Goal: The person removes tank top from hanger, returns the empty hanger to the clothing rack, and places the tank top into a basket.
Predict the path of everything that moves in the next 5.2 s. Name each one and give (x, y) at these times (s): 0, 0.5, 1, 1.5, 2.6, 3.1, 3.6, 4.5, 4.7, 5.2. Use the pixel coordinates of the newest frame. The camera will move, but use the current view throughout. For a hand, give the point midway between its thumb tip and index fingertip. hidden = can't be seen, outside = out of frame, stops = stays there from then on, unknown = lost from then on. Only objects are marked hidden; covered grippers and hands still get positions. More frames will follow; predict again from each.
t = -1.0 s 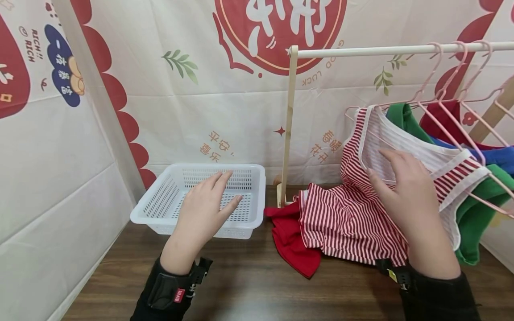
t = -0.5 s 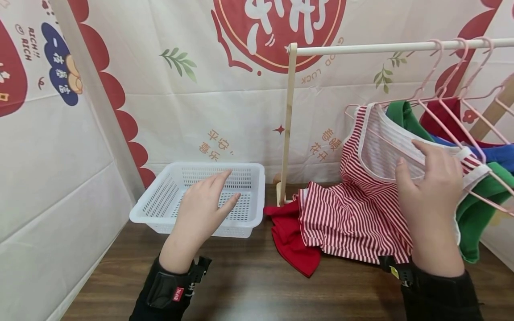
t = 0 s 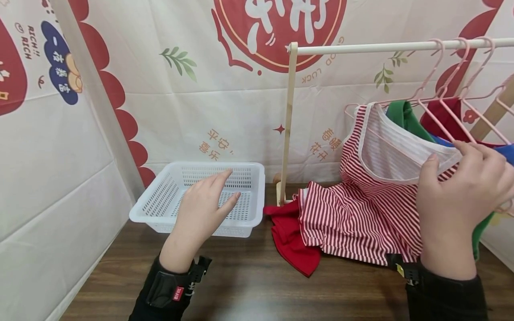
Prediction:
red and white striped tank top: (379, 194) (377, 194) (373, 193) (368, 189) (380, 190) (383, 191) (387, 191) (360, 212) (350, 212) (347, 219)
pink hanger: (413, 109) (407, 110) (402, 110) (396, 105) (415, 99) (418, 97) (421, 96) (324, 152) (311, 159) (296, 172)
left hand: (243, 183) (244, 184) (244, 184) (244, 184) (242, 184) (240, 181) (235, 175) (254, 180) (258, 187) (264, 203)
right hand: (461, 145) (464, 159) (459, 170) (460, 166) (484, 161) unknown

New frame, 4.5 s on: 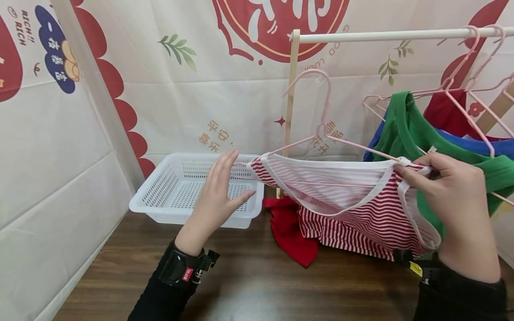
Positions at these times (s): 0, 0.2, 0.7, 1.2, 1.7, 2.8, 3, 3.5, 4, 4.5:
red and white striped tank top: (360, 205) (350, 205) (346, 212) (344, 211) (337, 211) (341, 213) (343, 213) (343, 210) (340, 206) (338, 201)
pink hanger: (324, 144) (311, 152) (297, 164) (307, 167) (321, 171) (340, 168) (349, 166) (364, 160) (372, 154) (375, 149)
left hand: (254, 172) (258, 179) (264, 196) (267, 197) (274, 199) (266, 191) (263, 189) (256, 183) (254, 175) (253, 161)
right hand: (415, 169) (407, 173) (393, 179) (383, 172) (360, 179) (379, 176) (386, 172) (398, 167) (399, 165) (398, 161)

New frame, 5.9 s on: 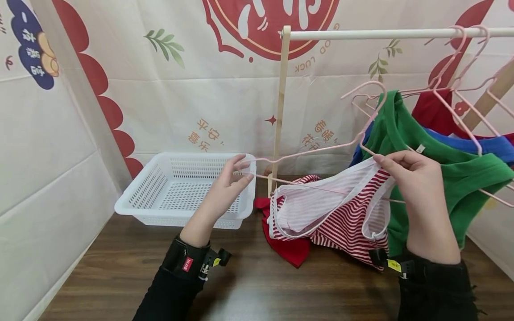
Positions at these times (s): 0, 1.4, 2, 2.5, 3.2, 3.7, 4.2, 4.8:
red and white striped tank top: (336, 210) (329, 211) (328, 213) (326, 219) stops
pink hanger: (355, 152) (289, 132) (275, 126) (283, 131) (296, 135) (311, 140) (332, 138) (354, 135)
left hand: (259, 166) (210, 156) (198, 154) (204, 156) (210, 159) (225, 159) (223, 154) (231, 162)
right hand: (386, 157) (377, 162) (379, 159) (370, 155) (370, 169) (385, 174) (408, 175) (442, 169)

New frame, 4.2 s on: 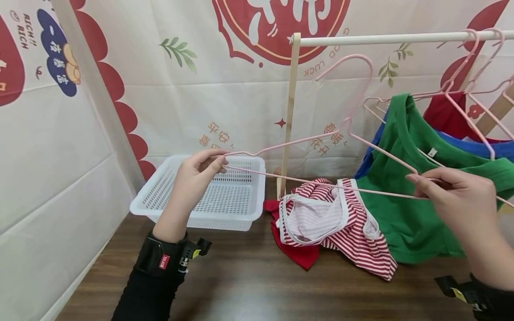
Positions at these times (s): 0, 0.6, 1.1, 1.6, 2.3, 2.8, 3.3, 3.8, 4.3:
pink hanger: (342, 141) (364, 138) (366, 125) (368, 111) (347, 88) (341, 90) (335, 99) (329, 102) (325, 103)
left hand: (234, 156) (242, 164) (257, 174) (268, 179) (279, 189) (282, 193) (285, 196) (291, 204) (293, 206)
right hand: (421, 178) (456, 172) unknown

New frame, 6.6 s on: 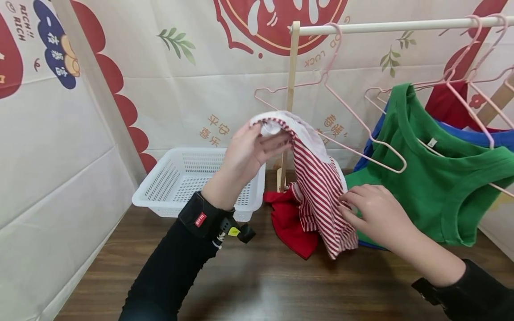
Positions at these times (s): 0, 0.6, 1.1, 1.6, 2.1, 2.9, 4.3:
red and white striped tank top: (315, 182) (295, 184) (299, 208) (305, 215) (307, 206) (301, 201) (242, 136)
left hand: (278, 117) (256, 113) (304, 163) (319, 205) (316, 231) (306, 187) (216, 82)
right hand: (348, 206) (345, 206) (343, 208) (341, 208) (342, 213) (346, 206) (330, 185)

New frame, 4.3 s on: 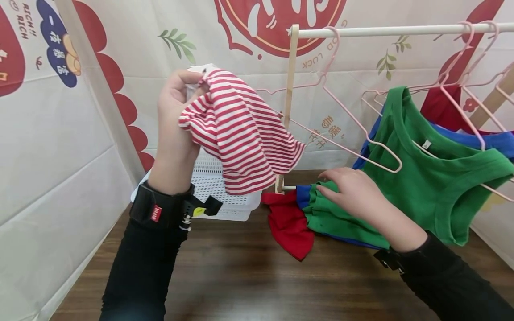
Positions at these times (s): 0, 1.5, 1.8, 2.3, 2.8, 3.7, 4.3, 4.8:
red and white striped tank top: (239, 132) (237, 179) (231, 177) (222, 174) stops
left hand: (215, 82) (245, 154) (259, 172) (259, 199) (267, 184) (276, 167) (279, 174) (279, 174)
right hand: (327, 184) (319, 191) (319, 193) (319, 194) (317, 189) (392, 156) (471, 144) (478, 139)

